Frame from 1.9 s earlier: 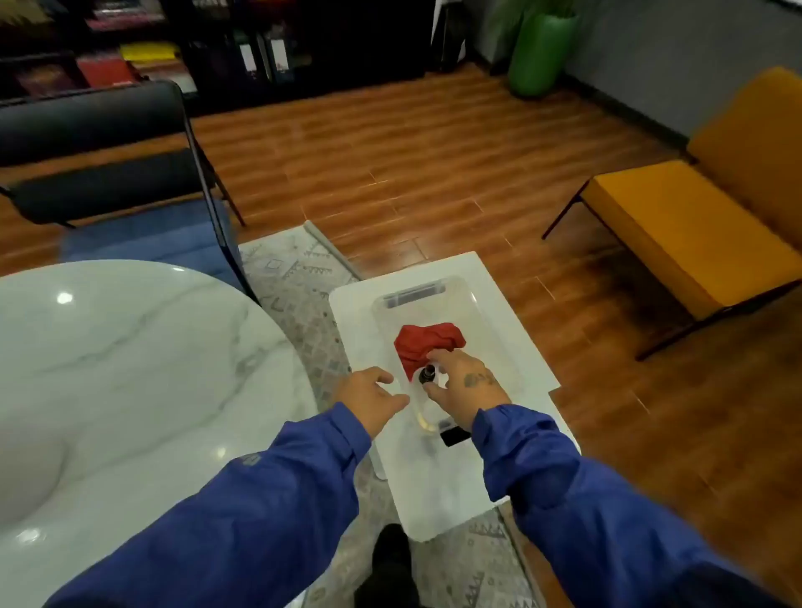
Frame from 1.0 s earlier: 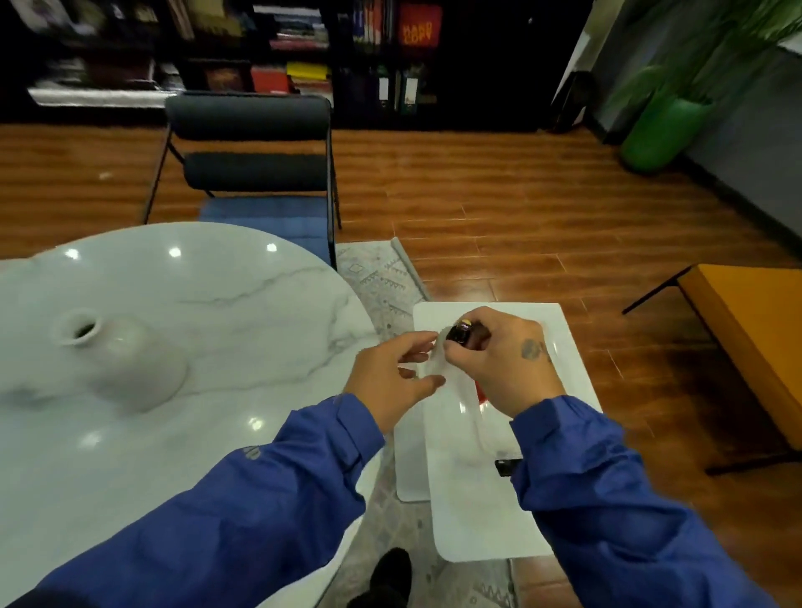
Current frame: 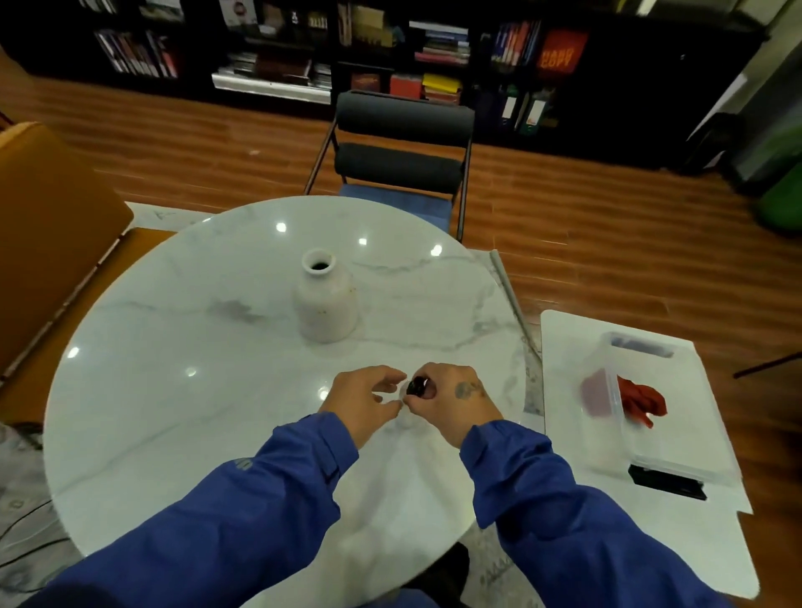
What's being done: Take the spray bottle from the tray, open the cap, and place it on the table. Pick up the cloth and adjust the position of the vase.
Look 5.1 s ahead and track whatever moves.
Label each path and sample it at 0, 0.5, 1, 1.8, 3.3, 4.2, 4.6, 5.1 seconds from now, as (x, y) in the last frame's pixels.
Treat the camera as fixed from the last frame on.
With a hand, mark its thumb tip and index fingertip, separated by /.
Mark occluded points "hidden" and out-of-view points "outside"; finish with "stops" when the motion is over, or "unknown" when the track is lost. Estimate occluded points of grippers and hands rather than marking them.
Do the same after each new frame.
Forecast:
red cloth: (634, 400) (634, 400) (632, 386) (646, 366) (334, 295) (319, 314) (324, 362) (302, 359)
white ceramic vase: (325, 298) (325, 298) (325, 298) (325, 298) (325, 298) (304, 308) (289, 307) (276, 305)
left hand: (401, 407)/(405, 379) (531, 350)/(539, 327) (624, 385)/(609, 365) (630, 376)/(612, 353) (304, 282)/(300, 252) (307, 291)/(305, 271) (298, 292)/(297, 269) (311, 290)/(306, 240)
right hand: (407, 388)/(415, 385) (552, 351)/(563, 343) (640, 398)/(641, 384) (651, 375)/(644, 365) (368, 285)/(383, 269) (355, 310)/(367, 299) (351, 362)/(367, 353) (346, 345)/(370, 320)

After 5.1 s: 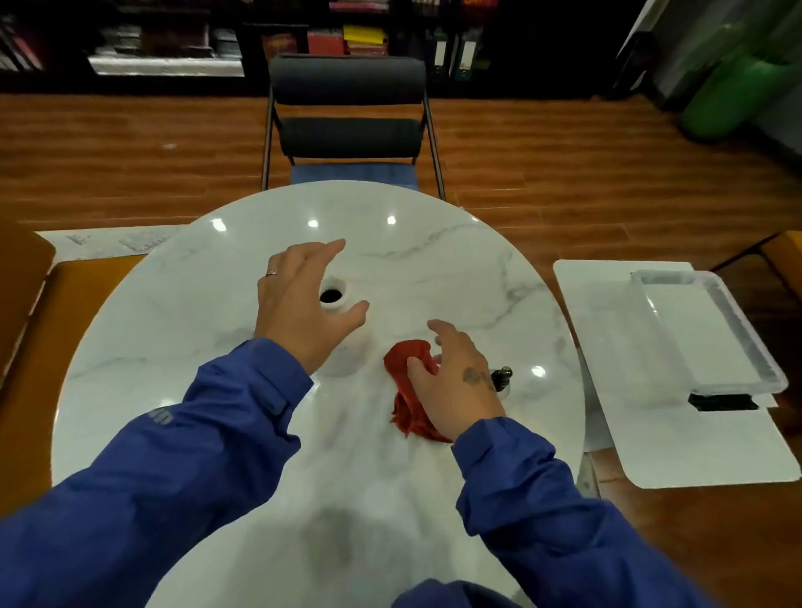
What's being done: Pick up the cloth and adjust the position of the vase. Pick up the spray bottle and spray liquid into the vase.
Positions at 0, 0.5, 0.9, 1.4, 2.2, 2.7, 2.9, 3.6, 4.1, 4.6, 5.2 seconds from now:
small clear spray bottle with black nozzle: (496, 382) (486, 387) (493, 376) (467, 361) (419, 335) (448, 343) (458, 350) (440, 365) (441, 366) (435, 368) (445, 364)
left hand: (363, 301)/(341, 243) (461, 401)/(468, 364) (451, 404)/(462, 364) (466, 408)/(462, 378) (336, 316)/(311, 285) (335, 311)/(315, 274) (340, 309)/(321, 265) (342, 302)/(339, 258) (356, 281)/(322, 246) (349, 294)/(329, 267) (342, 296)/(329, 276)
right hand: (414, 352)/(427, 317) (476, 400)/(502, 366) (479, 383)/(491, 369) (467, 367)/(514, 298) (400, 346)/(396, 271) (430, 353)/(434, 288) (437, 362)/(445, 292) (426, 378)/(424, 316) (420, 376)/(431, 310) (406, 373)/(424, 311) (423, 377)/(435, 312)

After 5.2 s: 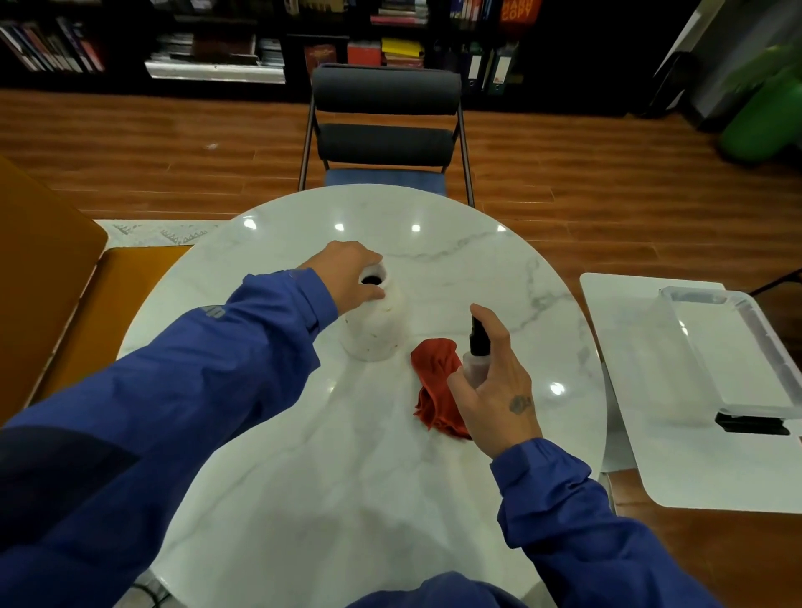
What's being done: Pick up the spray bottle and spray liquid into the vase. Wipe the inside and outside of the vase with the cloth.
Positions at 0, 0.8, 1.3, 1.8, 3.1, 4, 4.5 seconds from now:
small clear spray bottle with black nozzle: (477, 361) (477, 363) (481, 365) (471, 367) (532, 373) stops
red cloth: (437, 387) (437, 387) (437, 387) (437, 387) (437, 387) (433, 376) (445, 350)
left hand: (384, 289)/(371, 271) (379, 288)/(362, 261) (388, 278)/(346, 258) (389, 280)/(351, 259) (432, 355)/(434, 331) (409, 390)/(404, 366) (327, 326)/(320, 310)
right hand: (456, 371)/(474, 309) (459, 372)/(471, 314) (461, 374)/(477, 312) (447, 373)/(465, 315) (511, 384)/(527, 353) (430, 387)/(441, 354) (456, 347)/(465, 313)

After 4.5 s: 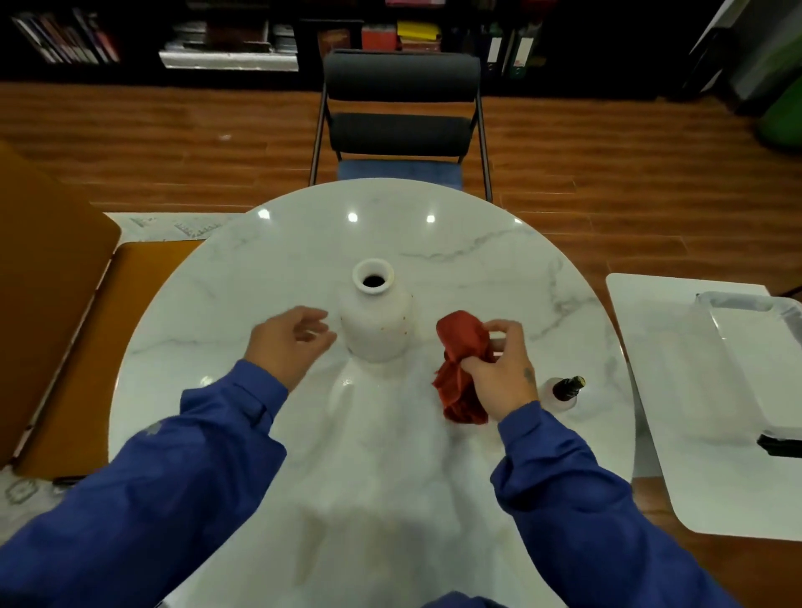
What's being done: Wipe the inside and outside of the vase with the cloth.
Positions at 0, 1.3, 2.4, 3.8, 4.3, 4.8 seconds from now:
red cloth: (461, 366) (388, 309) (369, 326) (372, 322) (378, 268) (383, 273)
white ceramic vase: (376, 312) (367, 312) (353, 314) (356, 321) (369, 314) (370, 315)
left hand: (335, 337)/(327, 318) (387, 299)/(365, 289) (360, 297)/(355, 290) (363, 294)/(355, 291) (394, 293)/(362, 282) (391, 299)/(360, 285)
right hand: (472, 360)/(483, 324) (401, 276)/(376, 264) (357, 287)/(360, 295) (361, 292)/(378, 304) (397, 297)/(379, 269) (387, 256)/(370, 256)

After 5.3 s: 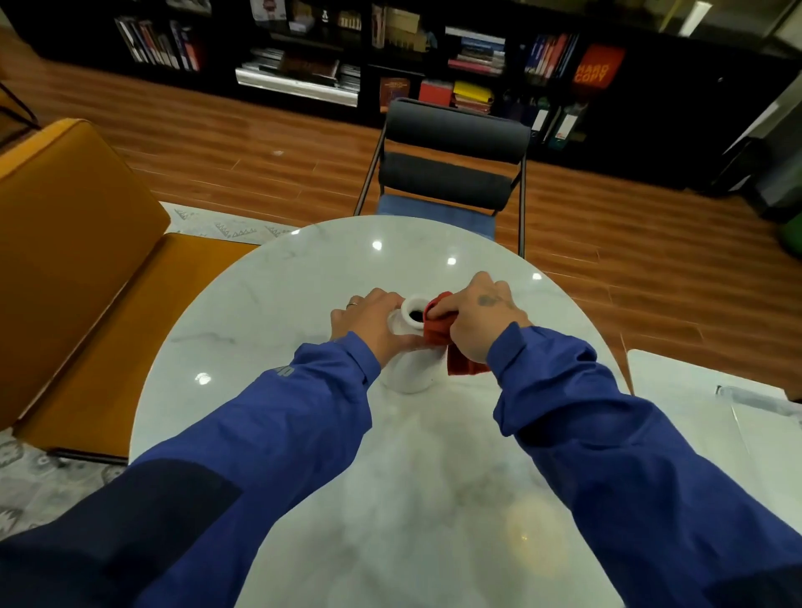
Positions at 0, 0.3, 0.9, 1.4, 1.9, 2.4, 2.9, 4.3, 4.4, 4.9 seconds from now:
red cloth: (445, 332) (440, 343) (442, 359) (438, 350) (418, 407) (423, 400) (444, 341) (435, 310) (420, 318) (417, 320)
white ceramic vase: (411, 347) (412, 349) (413, 343) (414, 341) (423, 345) (422, 345) (418, 345) (410, 347) (402, 347) (394, 342)
left hand: (447, 337)/(410, 326) (434, 336)/(410, 321) (424, 333)/(420, 296) (421, 333)/(421, 298) (424, 335)/(420, 300) (422, 337)/(417, 303) (426, 338)/(418, 303) (425, 333)/(418, 304) (415, 330)/(416, 302) (414, 324)/(414, 299)
right hand: (444, 321)/(432, 304) (456, 347)/(428, 322) (457, 343)/(452, 312) (451, 330)/(442, 315) (431, 400)/(434, 380) (443, 398)/(448, 375) (457, 352)/(443, 321) (436, 323)/(423, 297) (414, 331)/(408, 309) (421, 335)/(413, 311)

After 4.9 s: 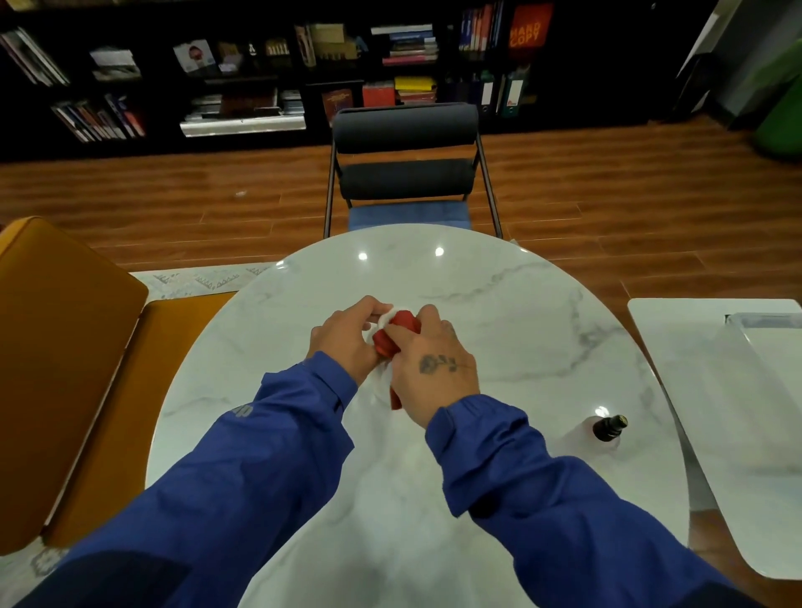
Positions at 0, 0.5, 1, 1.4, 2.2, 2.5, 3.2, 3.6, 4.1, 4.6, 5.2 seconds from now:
red cloth: (396, 336) (403, 333) (411, 332) (398, 376) (440, 399) (442, 367) (422, 352) (431, 367) (412, 361) (408, 370) (419, 361)
white ceramic vase: (381, 362) (390, 364) (399, 364) (379, 357) (409, 365) (405, 365) (402, 360) (400, 361) (393, 361) stops
left hand: (396, 339)/(391, 314) (401, 342)/(392, 316) (411, 343)/(391, 316) (387, 341)/(386, 314) (402, 348)/(401, 303) (401, 351)/(398, 312) (412, 331)/(385, 323) (396, 341)/(385, 318) (392, 346)/(398, 304) (407, 338)/(394, 307) (407, 336)/(381, 321)
right hand: (403, 351)/(390, 327) (412, 355)/(403, 327) (416, 345)/(402, 328) (392, 350)/(385, 337) (454, 379)/(447, 375) (448, 337)/(432, 330) (426, 344)/(419, 324) (431, 357)/(424, 338) (419, 369)/(404, 356) (416, 378)/(400, 365) (427, 350)/(413, 338)

